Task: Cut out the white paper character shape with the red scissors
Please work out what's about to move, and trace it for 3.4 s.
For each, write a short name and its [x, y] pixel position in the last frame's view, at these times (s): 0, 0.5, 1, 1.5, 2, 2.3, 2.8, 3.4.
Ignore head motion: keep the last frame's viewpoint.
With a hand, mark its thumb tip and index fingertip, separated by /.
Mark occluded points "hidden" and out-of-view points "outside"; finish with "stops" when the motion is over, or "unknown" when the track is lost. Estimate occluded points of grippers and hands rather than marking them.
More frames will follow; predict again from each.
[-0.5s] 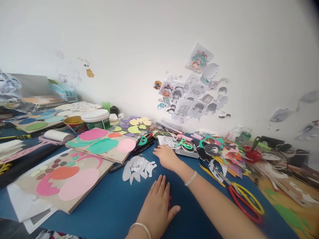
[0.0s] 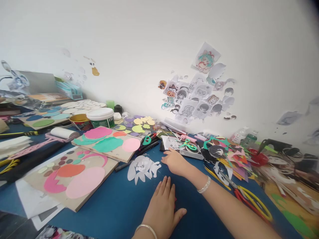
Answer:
small green paper cutout: [147, 140] [147, 140] [147, 140] [145, 141] [169, 153] [172, 168] [174, 170] [175, 176]
left hand: [187, 209]/[177, 185] [185, 207]/[175, 184] [184, 205]/[173, 182] [183, 206]/[174, 181] [181, 202]/[172, 181] [184, 202]/[174, 179] [175, 191]/[166, 174] [176, 188]/[174, 172]
right hand: [168, 162]/[163, 164] [160, 156]/[152, 154] [169, 159]/[159, 155] [144, 144]/[146, 143] [173, 152]/[168, 151] [177, 168]/[172, 169] [178, 172]/[171, 165] [179, 177]/[173, 168]

